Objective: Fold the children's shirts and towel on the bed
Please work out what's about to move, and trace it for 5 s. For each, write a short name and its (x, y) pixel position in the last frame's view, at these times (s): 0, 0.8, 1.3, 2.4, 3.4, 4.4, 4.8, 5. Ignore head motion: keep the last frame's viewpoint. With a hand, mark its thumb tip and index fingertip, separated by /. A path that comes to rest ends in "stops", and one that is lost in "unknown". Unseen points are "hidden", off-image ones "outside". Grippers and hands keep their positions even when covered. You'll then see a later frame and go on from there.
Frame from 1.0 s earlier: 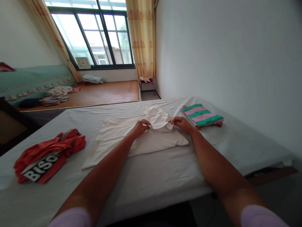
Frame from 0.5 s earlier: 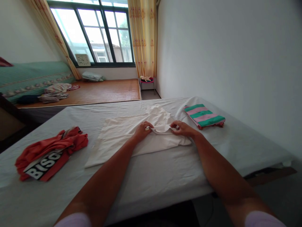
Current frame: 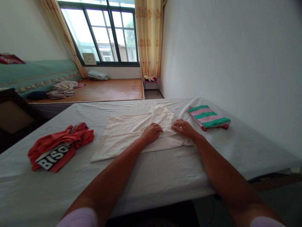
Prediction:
left hand: (158, 132)/(162, 133) (153, 127)/(154, 123) (111, 121)/(111, 118) (141, 134)/(142, 128) (140, 133)/(142, 127) (124, 128)/(123, 123) (114, 125)/(118, 118) (109, 127)/(117, 120)
right hand: (173, 127)/(172, 129) (170, 128)/(166, 125) (168, 131)/(165, 127) (174, 119)/(171, 118) (179, 119)/(177, 117) (160, 104)/(160, 104) (176, 127)/(179, 127) (177, 126)/(178, 126)

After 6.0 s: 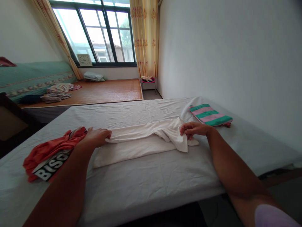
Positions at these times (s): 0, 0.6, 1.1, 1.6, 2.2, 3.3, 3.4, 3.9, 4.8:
left hand: (104, 140)/(109, 139) (164, 137)/(168, 137) (161, 147)/(166, 146) (159, 131)/(159, 132) (163, 137)/(162, 129) (117, 136)/(118, 130) (116, 136)/(118, 130) (115, 136)/(118, 131) (111, 136)/(112, 131)
right hand: (186, 134)/(181, 133) (186, 139)/(183, 138) (189, 145)/(187, 141) (183, 133)/(185, 135) (169, 128)/(165, 124) (175, 126)/(173, 122) (175, 126)/(173, 122) (157, 134)/(156, 129) (167, 130)/(165, 125)

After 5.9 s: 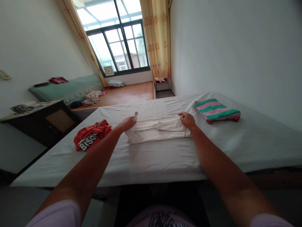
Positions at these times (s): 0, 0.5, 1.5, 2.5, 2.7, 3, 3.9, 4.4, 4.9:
white children's T-shirt: (158, 129) (162, 128) (161, 129) (149, 128) (152, 127) (153, 128) (151, 128) (153, 130) (147, 130)
left hand: (135, 123)/(136, 122) (150, 118)/(149, 119) (139, 125)/(136, 125) (144, 117)/(144, 112) (158, 120)/(157, 116) (160, 115)/(158, 111) (140, 116)/(141, 114) (150, 124)/(150, 118) (147, 131)/(147, 122)
right hand: (182, 117)/(179, 115) (182, 116)/(179, 115) (187, 114)/(184, 113) (183, 116)/(180, 116) (183, 117)/(180, 116) (180, 118)/(177, 117) (157, 118)/(158, 114) (160, 121)/(158, 117) (146, 128)/(144, 123)

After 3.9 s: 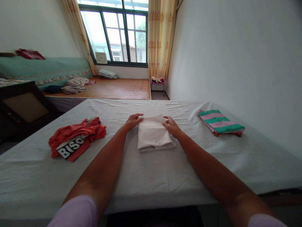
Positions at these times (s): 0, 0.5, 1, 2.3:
left hand: (144, 119)/(144, 116) (156, 129)/(155, 123) (153, 138)/(152, 127) (156, 149)/(155, 131)
right hand: (163, 123)/(163, 118) (165, 127)/(164, 122) (151, 134)/(148, 127) (156, 132)/(153, 127)

